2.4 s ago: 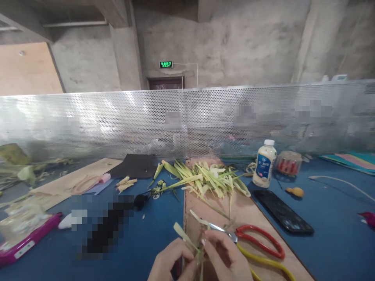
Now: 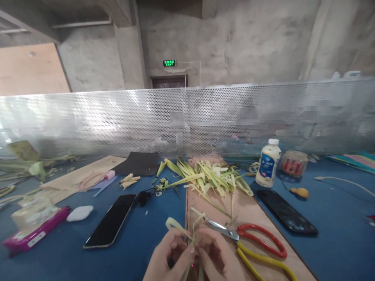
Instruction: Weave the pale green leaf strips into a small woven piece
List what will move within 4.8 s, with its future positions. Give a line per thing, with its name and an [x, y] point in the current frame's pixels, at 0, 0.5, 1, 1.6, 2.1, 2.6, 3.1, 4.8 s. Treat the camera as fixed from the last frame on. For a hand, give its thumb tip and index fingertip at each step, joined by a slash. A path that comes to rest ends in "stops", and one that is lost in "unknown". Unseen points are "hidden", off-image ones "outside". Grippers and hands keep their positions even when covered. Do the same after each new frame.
pale green woven leaf strips: [193, 242] [194, 240] [191, 235] [188, 237] [187, 237] [186, 236] [186, 239] [191, 251]
left hand: [193, 247]/[192, 238] [194, 251]/[194, 236] [186, 240]/[186, 229] [187, 240]/[183, 227] [192, 250]/[186, 228] [188, 241]/[186, 226] [191, 244]/[191, 233] [191, 254]/[193, 253]

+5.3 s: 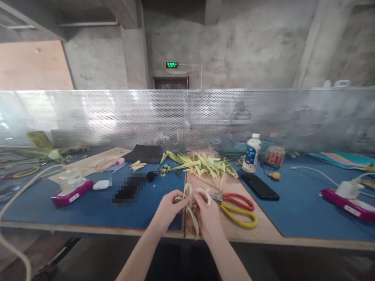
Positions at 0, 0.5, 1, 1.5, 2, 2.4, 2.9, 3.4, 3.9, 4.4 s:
pale green woven leaf strips: [191, 199] [185, 197] [180, 194] [185, 194] [186, 196] [185, 197] [186, 195] [189, 191] [194, 179] [193, 182]
left hand: [189, 198]/[188, 202] [184, 191]/[182, 195] [177, 187]/[175, 193] [186, 194]/[183, 197] [186, 192]/[185, 197] [189, 194]/[188, 198] [188, 190]/[188, 196] [190, 185]/[190, 191] [193, 173]/[194, 177] [191, 175]/[191, 179]
right hand: [194, 192]/[194, 193] [199, 194]/[201, 189] [200, 194]/[201, 190] [190, 192]/[190, 180] [183, 182]/[180, 174] [179, 180]/[177, 171] [179, 183]/[177, 173] [195, 186]/[190, 187] [200, 163]/[195, 165] [199, 168]/[200, 159]

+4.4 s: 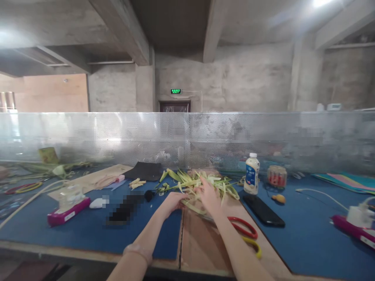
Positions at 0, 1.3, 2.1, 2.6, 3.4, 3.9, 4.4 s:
pale green woven leaf strips: [191, 202] [187, 203] [185, 203] [186, 204] [186, 203] [189, 201] [185, 195]
left hand: [189, 195]/[190, 200] [189, 195]/[190, 200] [190, 195]/[191, 200] [189, 195]/[190, 200] [188, 196]/[190, 202] [187, 194]/[188, 198] [183, 188]/[187, 189]
right hand: [197, 187]/[198, 178] [191, 199]/[192, 206] [189, 200]/[190, 203] [190, 198]/[188, 200] [187, 202]/[186, 202] [195, 188]/[194, 187] [191, 187]/[186, 194]

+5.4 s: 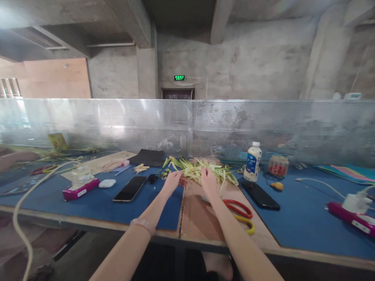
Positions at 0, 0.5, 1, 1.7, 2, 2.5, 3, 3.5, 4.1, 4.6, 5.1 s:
pale green woven leaf strips: [189, 174] [191, 175] [192, 177] [191, 178] [191, 178] [193, 181] [193, 181] [190, 179] [187, 179] [186, 176] [185, 176]
left hand: [183, 171]/[185, 178] [181, 169]/[182, 177] [186, 181]/[186, 184] [190, 177]/[190, 181] [190, 176]/[190, 180] [191, 183]/[189, 185] [193, 188]/[189, 189] [190, 180]/[186, 183] [188, 176]/[182, 180] [186, 173]/[186, 179] [179, 172]/[180, 175]
right hand: [204, 167]/[202, 174] [210, 166]/[209, 169] [211, 164]/[211, 168] [208, 165]/[207, 167] [207, 166]/[206, 167] [210, 165]/[210, 168] [211, 165]/[210, 168] [201, 175]/[199, 172] [192, 179]/[192, 177] [195, 174]/[191, 173] [194, 174]/[190, 173]

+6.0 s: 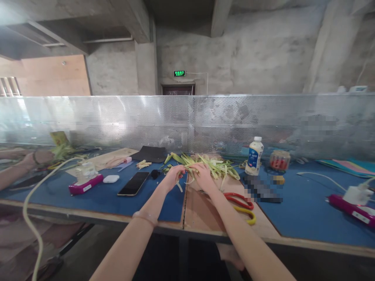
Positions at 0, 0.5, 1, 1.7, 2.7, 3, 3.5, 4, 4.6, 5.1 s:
left hand: [184, 170]/[184, 173] [187, 175]/[185, 178] [187, 173]/[188, 177] [186, 166]/[188, 172] [189, 173]/[187, 168] [189, 173]/[190, 166] [188, 167]/[189, 170] [186, 166]/[184, 169] [189, 169]/[188, 171] [189, 168]/[188, 170]
right hand: [193, 170]/[189, 168] [198, 168]/[195, 169] [200, 170]/[198, 165] [191, 174]/[191, 177] [193, 173]/[193, 176] [192, 173]/[192, 176] [189, 177]/[188, 179] [188, 178]/[187, 179] [190, 179]/[188, 184] [193, 170]/[194, 179]

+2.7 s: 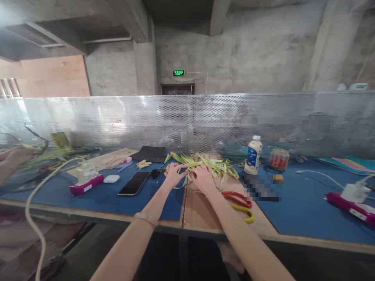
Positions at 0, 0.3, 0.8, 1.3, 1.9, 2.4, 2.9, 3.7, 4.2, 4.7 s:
left hand: [188, 173]/[186, 168] [189, 172]/[189, 165] [187, 166]/[188, 169] [185, 166]/[183, 168] [188, 168]/[187, 170] [188, 167]/[187, 169] [188, 167]/[187, 169] [188, 166]/[187, 168] [188, 166]/[189, 172] [190, 170]/[187, 175]
right hand: [192, 173]/[192, 175] [192, 173]/[192, 175] [189, 176]/[188, 178] [188, 177]/[186, 179] [189, 178]/[188, 183] [192, 170]/[193, 178] [195, 169]/[194, 172] [192, 169]/[190, 172] stops

